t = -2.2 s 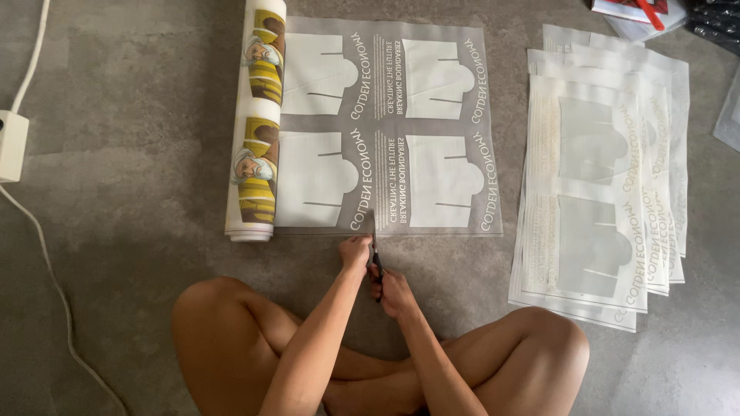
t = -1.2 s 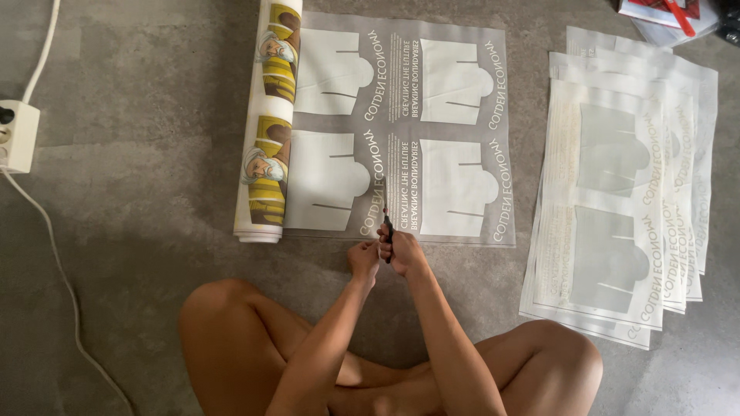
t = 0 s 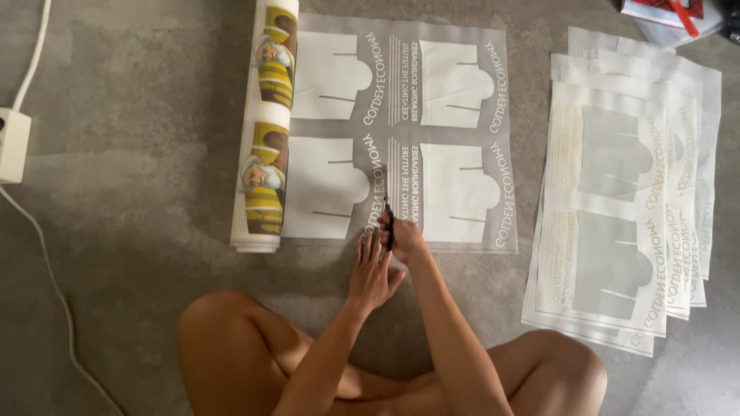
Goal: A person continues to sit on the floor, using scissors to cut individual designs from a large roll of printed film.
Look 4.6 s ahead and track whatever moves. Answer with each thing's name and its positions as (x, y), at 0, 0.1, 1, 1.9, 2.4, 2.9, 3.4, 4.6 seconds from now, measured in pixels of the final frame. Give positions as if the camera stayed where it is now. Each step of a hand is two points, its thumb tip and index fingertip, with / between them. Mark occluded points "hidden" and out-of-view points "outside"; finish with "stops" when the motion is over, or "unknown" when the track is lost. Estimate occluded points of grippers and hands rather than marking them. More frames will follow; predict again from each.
black-handled scissors: (388, 213) (387, 215) (388, 180) (387, 133) (387, 112) (388, 89) (388, 53) (505, 208)
left hand: (404, 275)/(392, 243) (404, 274)/(389, 251) (403, 272)/(390, 239) (403, 269)/(389, 236) (403, 268)/(389, 237) (403, 271)/(389, 237) (386, 247)/(389, 237) (418, 259)/(417, 231)
right hand: (382, 213)/(379, 222) (381, 217)/(377, 225) (387, 198)/(383, 197) (385, 151)/(383, 149) (382, 126)/(384, 126) (383, 98)/(382, 99) (382, 62)/(386, 65) (498, 234)/(513, 231)

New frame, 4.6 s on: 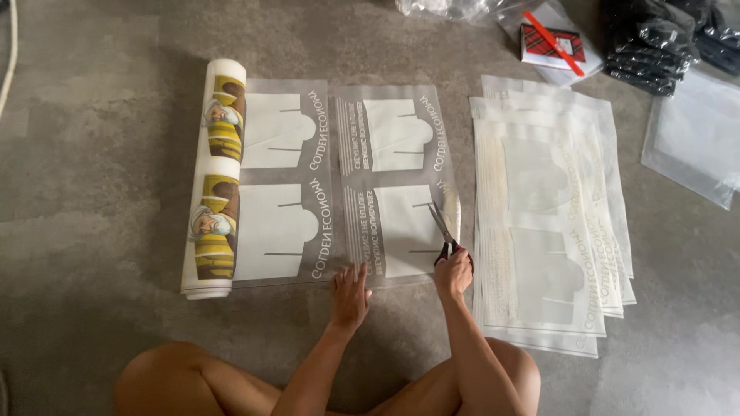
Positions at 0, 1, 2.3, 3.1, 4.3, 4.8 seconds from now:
black-handled scissors: (446, 236) (600, 302) (616, 313) (370, 247) (410, 238) (422, 248)
roll of printed film: (217, 173) (217, 173) (217, 173) (210, 175) (252, 161) (294, 169)
translucent printed film sheet: (395, 180) (487, 229) (544, 241) (531, 229) stops
translucent printed film sheet: (284, 177) (284, 177) (284, 177) (284, 177) (355, 173) (406, 177)
left hand: (368, 292)/(364, 265) (485, 270)/(459, 251) (496, 284)/(487, 248) (234, 262)/(203, 225) (258, 258)/(231, 219) (294, 257)/(263, 227)
right hand: (444, 261)/(456, 257) (573, 303)/(574, 308) (592, 322)/(608, 324) (362, 269)/(377, 265) (408, 262)/(422, 253) (420, 268)/(430, 260)

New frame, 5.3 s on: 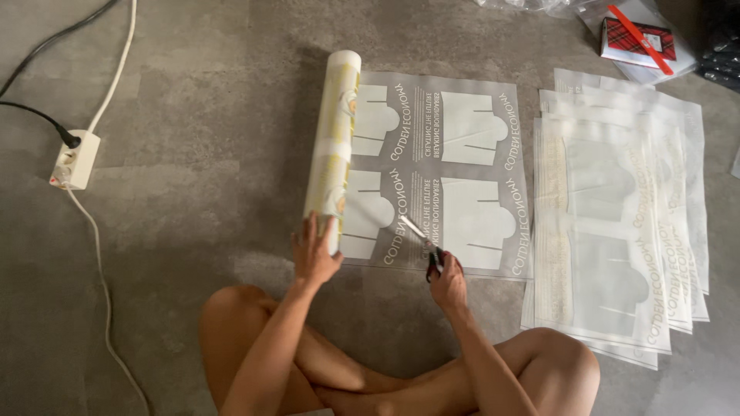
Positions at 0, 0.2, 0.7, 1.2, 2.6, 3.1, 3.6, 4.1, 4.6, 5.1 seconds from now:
black-handled scissors: (428, 245) (425, 250) (452, 239) (427, 311) (398, 309) (398, 309) (398, 308) (398, 294) (399, 277) (402, 259)
roll of printed film: (333, 151) (313, 146) (296, 149) (299, 158) stops
left hand: (338, 251)/(333, 216) (299, 235)/(281, 210) (299, 250)/(258, 241) (380, 254)/(383, 254) (391, 274)/(394, 279) (392, 274)/(394, 280) (393, 274)/(394, 279) (393, 273)/(394, 277) (393, 274)/(395, 276) (389, 278)/(394, 285)
right hand: (430, 270)/(440, 257) (426, 274)/(438, 257) (448, 265)/(455, 262) (422, 319)/(425, 331) (395, 318)/(394, 328) (395, 317)/(395, 327) (395, 316)/(396, 327) (395, 303)/(395, 313) (395, 282)/(396, 291) (397, 261)/(396, 269)

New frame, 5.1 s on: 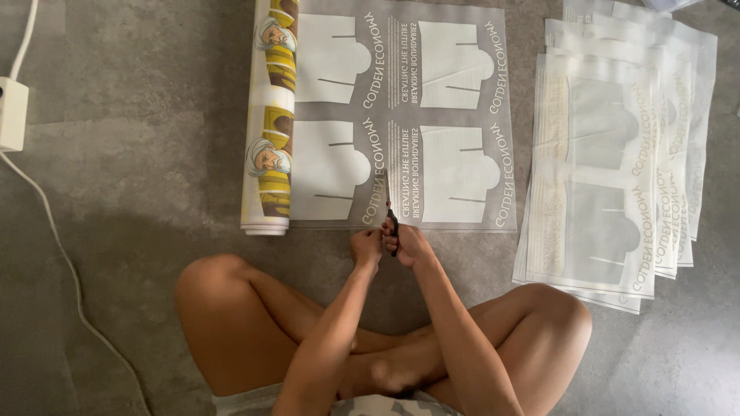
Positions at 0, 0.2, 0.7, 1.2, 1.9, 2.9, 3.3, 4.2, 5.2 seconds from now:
black-handled scissors: (391, 216) (390, 207) (389, 182) (388, 184) (386, 164) (381, 127) (380, 115) (377, 108) (382, 81)
left hand: (378, 236)/(383, 243) (377, 237)/(379, 244) (383, 232)/(382, 242) (401, 251)/(393, 224) stops
right hand: (386, 219)/(385, 227) (385, 210)/(383, 218) (384, 188)/(383, 195) (383, 190)/(381, 196) (381, 173)/(379, 178) (378, 141)/(375, 140) (375, 123)/(374, 127) (374, 124)/(368, 118) (379, 93)/(380, 93)

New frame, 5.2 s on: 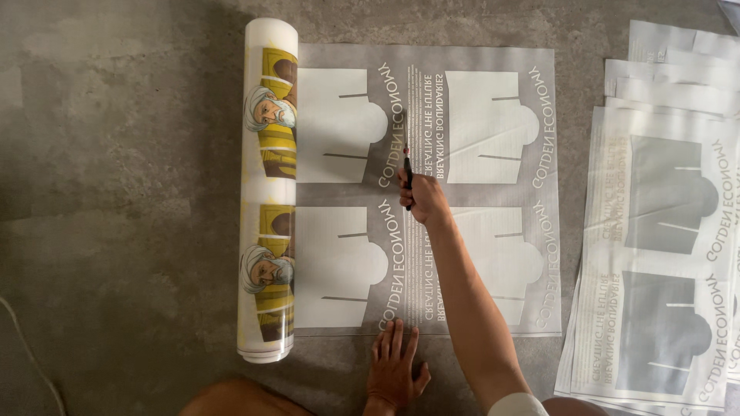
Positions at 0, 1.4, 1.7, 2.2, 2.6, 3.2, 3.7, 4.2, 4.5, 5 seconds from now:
black-handled scissors: (407, 164) (426, 75) (543, 238) (526, 276) (651, 270) outside (738, 341) (380, 288) (361, 295) (459, 279)
roll of printed film: (268, 192) (268, 192) (268, 192) (268, 192) (268, 192) (268, 192) (274, 192) (253, 195) (230, 199) (297, 196)
translucent printed film sheet: (483, 194) (483, 194) (483, 194) (481, 196) (523, 197) (692, 254) (711, 276) stops
left hand: (425, 366)/(415, 329) (427, 365)/(417, 328) (426, 367)/(418, 331) (444, 358)/(445, 328) (514, 373)/(517, 329) (546, 355)/(555, 332) (317, 303)/(292, 273) (267, 309)/(242, 274) (259, 325)/(202, 282) (319, 318)/(279, 274)
right hand: (402, 177)/(404, 181) (418, 91)/(417, 97) (523, 261)/(534, 273) (518, 299)/(537, 298) (630, 294)/(639, 293) (734, 385)/outside (699, 354)/(707, 363) (377, 313)/(413, 290) (370, 320)/(389, 288) (459, 305)/(477, 294)

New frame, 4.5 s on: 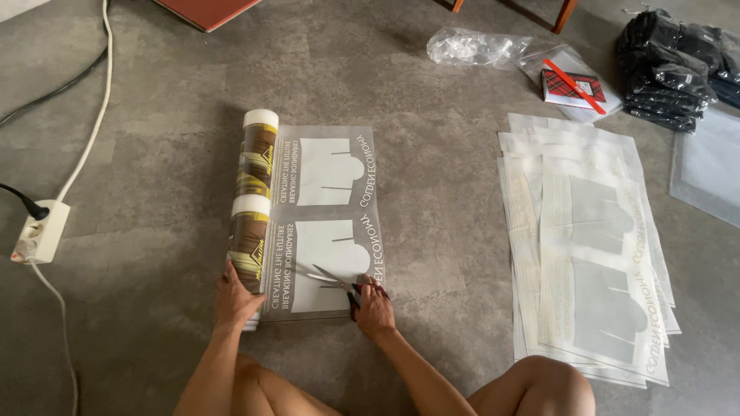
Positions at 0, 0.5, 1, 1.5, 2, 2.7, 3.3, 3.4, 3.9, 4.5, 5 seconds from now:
black-handled scissors: (345, 285) (419, 271) (458, 271) (437, 278) (440, 277) (404, 348) (396, 373) (389, 371) (378, 359) stops
roll of printed film: (252, 210) (298, 208) (354, 207) (325, 208) (280, 211) (270, 213) stops
left hand: (266, 298)/(227, 262) (313, 293)/(284, 261) (379, 285)/(341, 260) (348, 288)/(339, 262) (266, 289)/(249, 276) (344, 301)/(348, 320) (361, 304)/(360, 307) (362, 310)/(361, 311) (369, 313)/(370, 317) stops
right hand: (352, 307)/(366, 279) (421, 293)/(434, 281) (454, 295)/(467, 288) (434, 299)/(447, 292) (436, 301)/(450, 291) (406, 353)/(400, 363) (400, 376)/(394, 392) (397, 374)/(386, 388) (377, 365)/(373, 377) stops

